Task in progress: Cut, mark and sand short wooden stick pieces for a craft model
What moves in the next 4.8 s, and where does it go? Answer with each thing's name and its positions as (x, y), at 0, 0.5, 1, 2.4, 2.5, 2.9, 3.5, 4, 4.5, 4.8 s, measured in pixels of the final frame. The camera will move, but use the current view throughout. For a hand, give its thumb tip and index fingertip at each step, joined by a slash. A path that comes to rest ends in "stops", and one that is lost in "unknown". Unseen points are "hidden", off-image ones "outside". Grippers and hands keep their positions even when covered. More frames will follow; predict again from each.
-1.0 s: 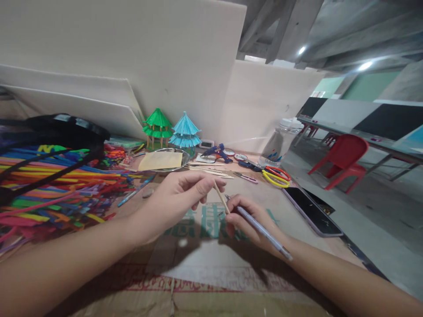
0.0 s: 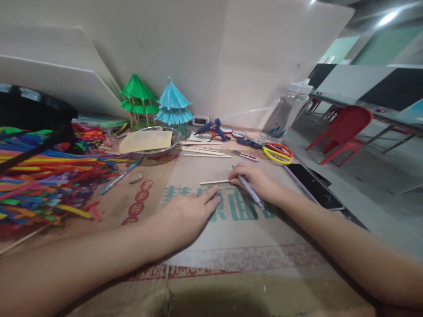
lavender pencil: (249, 188) (244, 194) (242, 194) (242, 196) (242, 196) (242, 194) (241, 190) (255, 196) (261, 190) (262, 190)
left hand: (201, 209)/(216, 202) (195, 213)/(213, 205) (194, 222)/(216, 203) (195, 218)/(216, 203) (195, 218)/(216, 202) (191, 219)/(215, 204) (203, 207)/(214, 203) (212, 183)/(212, 182) (212, 182)/(210, 184) (212, 182)/(207, 186)
right hand: (230, 180)/(231, 182) (222, 181)/(218, 185) (223, 183)/(217, 186) (223, 184)/(217, 185) (223, 184)/(216, 185) (223, 181)/(222, 185) (228, 176)/(227, 180) (230, 180)/(229, 184) (227, 182)/(224, 187) (226, 183)/(223, 187)

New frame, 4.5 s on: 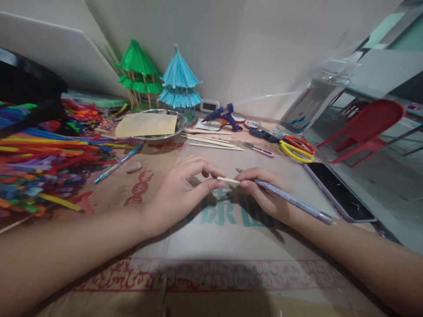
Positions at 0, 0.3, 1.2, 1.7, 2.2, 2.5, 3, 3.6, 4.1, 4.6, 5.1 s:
thin wooden stick: (230, 180) (230, 181) (280, 162) (271, 176) (266, 165) (262, 168) (343, 138) (265, 194) (265, 180) (261, 184) (248, 212)
lavender pencil: (284, 195) (284, 195) (240, 154) stops
yellow sandpaper sheet: (146, 125) (146, 125) (146, 125) (157, 122) (157, 124) (157, 125) (224, 177) (230, 210) (229, 209) (229, 209) (229, 203)
left hand: (223, 181)/(221, 183) (224, 181)/(217, 185) (216, 164)/(207, 169) (162, 140)/(156, 140) unknown
right hand: (240, 181)/(236, 186) (240, 182)/(234, 186) (274, 163)/(245, 167) (264, 177)/(246, 195) (258, 162)/(247, 177) (254, 164)/(244, 178) (337, 134)/(303, 152) (238, 212)/(238, 223) (237, 212)/(234, 225) (237, 212)/(235, 224) (224, 244)/(228, 248)

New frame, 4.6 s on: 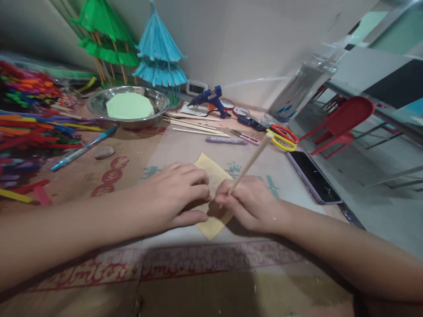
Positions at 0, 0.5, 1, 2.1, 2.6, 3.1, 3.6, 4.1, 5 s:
thin wooden stick: (245, 170) (230, 198) (243, 212) (236, 201) (240, 185) (258, 141) (248, 150) (258, 141) (249, 173)
yellow sandpaper sheet: (212, 195) (212, 189) (212, 190) (213, 194) (213, 195) (215, 195) (216, 195) (214, 194) (130, 99)
left hand: (207, 215)/(202, 206) (208, 216)/(201, 206) (207, 215)/(201, 206) (206, 212)/(200, 205) (205, 213)/(201, 205) (204, 213)/(204, 201) (206, 212)/(205, 202) (207, 232)/(203, 202) (127, 100)/(122, 105)
right hand: (218, 198)/(217, 210) (204, 230)/(209, 233) (213, 220)/(215, 228) (216, 208)/(218, 214) (215, 208)/(218, 216) (231, 168)/(232, 175) (241, 151)/(237, 164) (250, 140)/(244, 157) (241, 146)/(235, 135)

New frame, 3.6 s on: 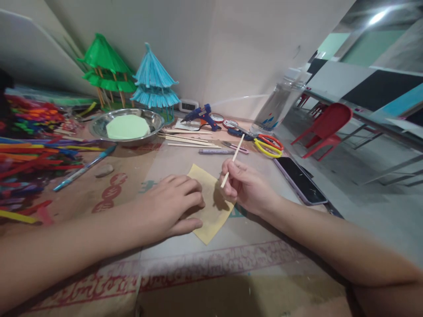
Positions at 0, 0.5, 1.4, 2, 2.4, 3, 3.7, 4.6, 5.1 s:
thin wooden stick: (233, 160) (241, 152) (237, 180) (210, 174) (206, 179) (202, 183) (214, 182) (208, 191) (222, 187)
yellow sandpaper sheet: (209, 203) (207, 201) (128, 122) (111, 125) (111, 125) (111, 125) (111, 125) (111, 125) (125, 122)
left hand: (201, 221)/(199, 210) (202, 239)/(197, 211) (125, 124)/(120, 127) (193, 205)/(191, 200) (169, 219)/(195, 206) (174, 218)/(194, 205) (198, 189)/(197, 190) (200, 184)/(195, 196) (119, 136)/(116, 127)
right hand: (226, 161)/(225, 173) (233, 152)/(231, 166) (227, 157)/(223, 147) (216, 172)/(212, 175) (212, 177)/(206, 179) (209, 181)/(202, 183) (222, 178)/(218, 183) (216, 189)/(208, 193) (229, 164)/(219, 161)

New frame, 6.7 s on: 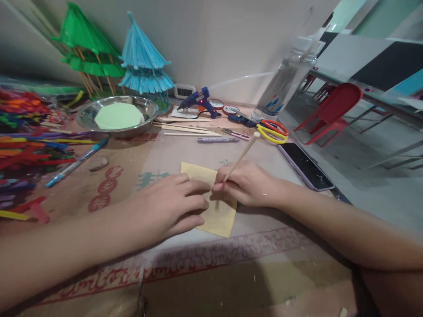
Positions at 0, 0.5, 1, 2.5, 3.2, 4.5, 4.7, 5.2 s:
thin wooden stick: (236, 163) (234, 173) (242, 161) (232, 171) (248, 134) (257, 141) (244, 147) (238, 160)
left hand: (203, 218)/(205, 213) (205, 217)/(206, 212) (204, 216)/(204, 211) (204, 215)/(204, 210) (203, 215)/(201, 212) (205, 216)/(211, 209) stops
right hand: (213, 193)/(215, 200) (213, 195)/(216, 203) (214, 189)/(218, 195) (214, 194)/(214, 202) (242, 127)/(242, 149) (229, 175)/(236, 182) (229, 179)/(233, 186) (229, 184)/(234, 190)

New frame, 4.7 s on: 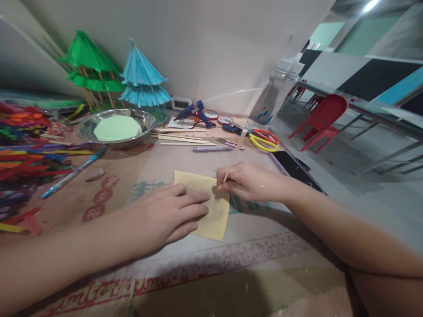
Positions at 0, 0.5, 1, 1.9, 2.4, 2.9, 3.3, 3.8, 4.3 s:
thin wooden stick: (235, 156) (230, 168) (231, 172) (228, 169) (223, 170) (222, 157) (238, 143) (248, 129) (247, 134)
right hand: (221, 187)/(226, 193) (221, 192)/(226, 197) (220, 191)/(226, 197) (217, 192)/(221, 197) (216, 192)/(221, 196) (213, 184)/(221, 188) (239, 141)/(232, 162) (241, 155)/(234, 172) (239, 156)/(229, 174)

